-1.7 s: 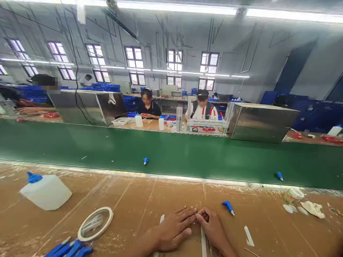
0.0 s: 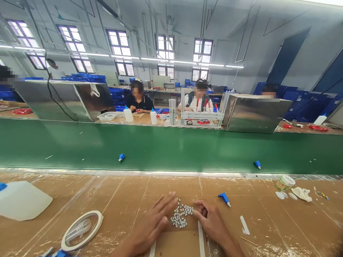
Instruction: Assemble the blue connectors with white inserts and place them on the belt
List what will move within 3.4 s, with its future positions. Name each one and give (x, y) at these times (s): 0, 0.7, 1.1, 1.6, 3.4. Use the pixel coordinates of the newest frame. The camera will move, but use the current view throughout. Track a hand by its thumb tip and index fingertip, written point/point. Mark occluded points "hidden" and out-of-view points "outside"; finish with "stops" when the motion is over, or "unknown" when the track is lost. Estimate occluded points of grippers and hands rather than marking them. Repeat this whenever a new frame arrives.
blue connector with white tip: (258, 165) (258, 165) (258, 165) (258, 165) (169, 208)
left hand: (169, 220)/(178, 199) (144, 188)/(155, 180) (162, 195)/(164, 196) (175, 193)/(175, 202) (174, 205)/(177, 200)
right hand: (194, 210)/(191, 206) (197, 207)/(195, 206) (207, 200)/(205, 202) unknown

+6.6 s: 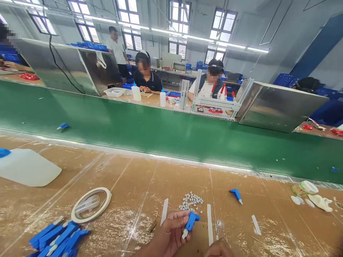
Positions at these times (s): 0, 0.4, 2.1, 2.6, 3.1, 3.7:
blue connector with white tip: (190, 223) (173, 212) (170, 202) (176, 202) (180, 203) (182, 208)
left hand: (190, 215)/(194, 216) (183, 203)/(187, 202) (188, 209)/(192, 209) (189, 216)/(194, 207) (190, 219)/(193, 208) (191, 224)/(194, 212)

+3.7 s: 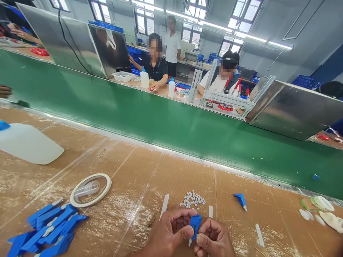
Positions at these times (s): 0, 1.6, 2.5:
blue connector with white tip: (195, 227) (202, 153) (202, 153)
right hand: (197, 238)/(200, 241) (249, 233)/(241, 237) (264, 230)/(256, 233)

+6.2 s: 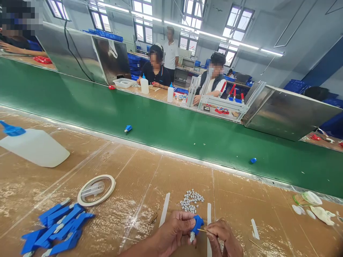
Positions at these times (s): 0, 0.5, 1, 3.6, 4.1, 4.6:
blue connector with white tip: (196, 226) (197, 227) (180, 206) (192, 207) (192, 207) (193, 210)
left hand: (199, 220)/(199, 228) (197, 220)/(199, 224) (183, 196)/(186, 196) (190, 214)/(194, 205) (192, 215)/(193, 206) (192, 217)/(195, 209)

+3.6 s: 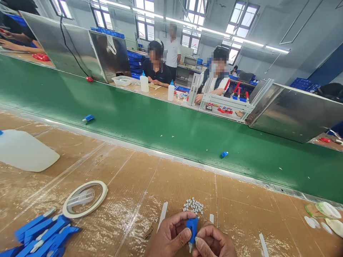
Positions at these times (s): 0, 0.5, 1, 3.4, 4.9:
blue connector with white tip: (192, 231) (192, 230) (193, 233) (164, 147) (164, 147)
blue connector with white tip: (225, 154) (225, 154) (225, 154) (223, 233) (191, 226)
left hand: (190, 231)/(194, 217) (192, 233)/(194, 219) (192, 236)/(196, 223) (214, 221)/(216, 216) (194, 210)/(193, 213)

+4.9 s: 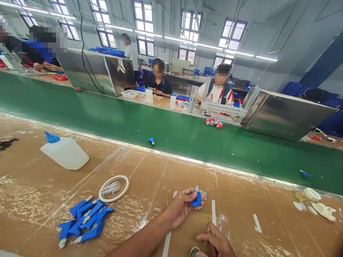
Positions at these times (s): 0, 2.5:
blue connector with white tip: (197, 198) (201, 211)
left hand: (198, 192)/(198, 195) (203, 206)/(199, 211)
right hand: (193, 255)/(192, 243) (217, 210)/(213, 212)

